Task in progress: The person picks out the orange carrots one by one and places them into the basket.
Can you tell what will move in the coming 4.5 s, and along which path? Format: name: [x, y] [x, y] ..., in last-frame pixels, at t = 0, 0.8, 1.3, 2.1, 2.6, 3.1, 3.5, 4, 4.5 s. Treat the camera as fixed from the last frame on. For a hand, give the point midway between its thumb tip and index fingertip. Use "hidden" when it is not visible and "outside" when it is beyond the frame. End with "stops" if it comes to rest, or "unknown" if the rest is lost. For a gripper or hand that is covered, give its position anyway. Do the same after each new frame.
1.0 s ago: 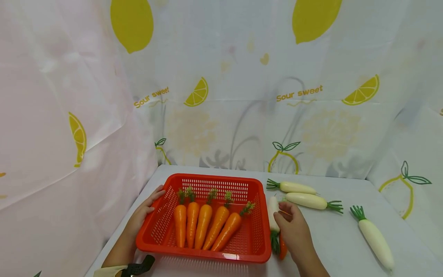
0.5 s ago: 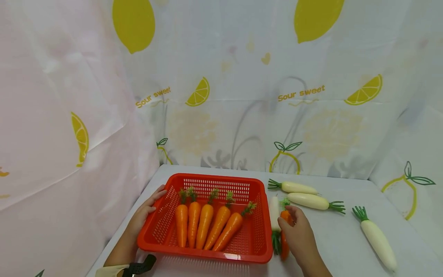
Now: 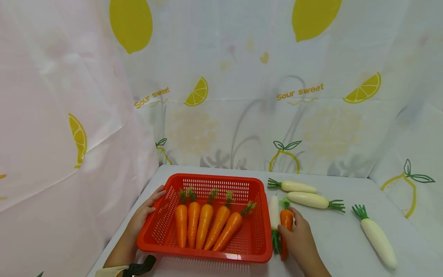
orange carrot with green top: [286, 228] [288, 228] [291, 225] [290, 223] [290, 223] [288, 222] [284, 220] [283, 217] [281, 213]
right hand: [280, 216] [285, 224] [290, 224] [291, 222] [291, 220] [289, 218] [285, 216] [283, 214] [284, 208]

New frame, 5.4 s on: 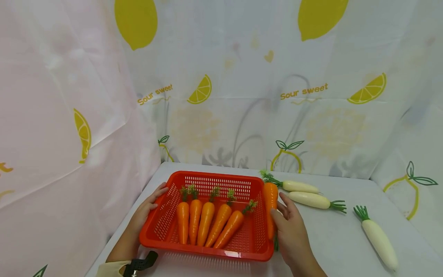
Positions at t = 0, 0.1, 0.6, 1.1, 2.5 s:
orange carrot with green top: [271, 205] [269, 204] [261, 202] [258, 204] [248, 224]
right hand: [273, 199] [271, 198] [262, 197] [260, 198] [268, 200]

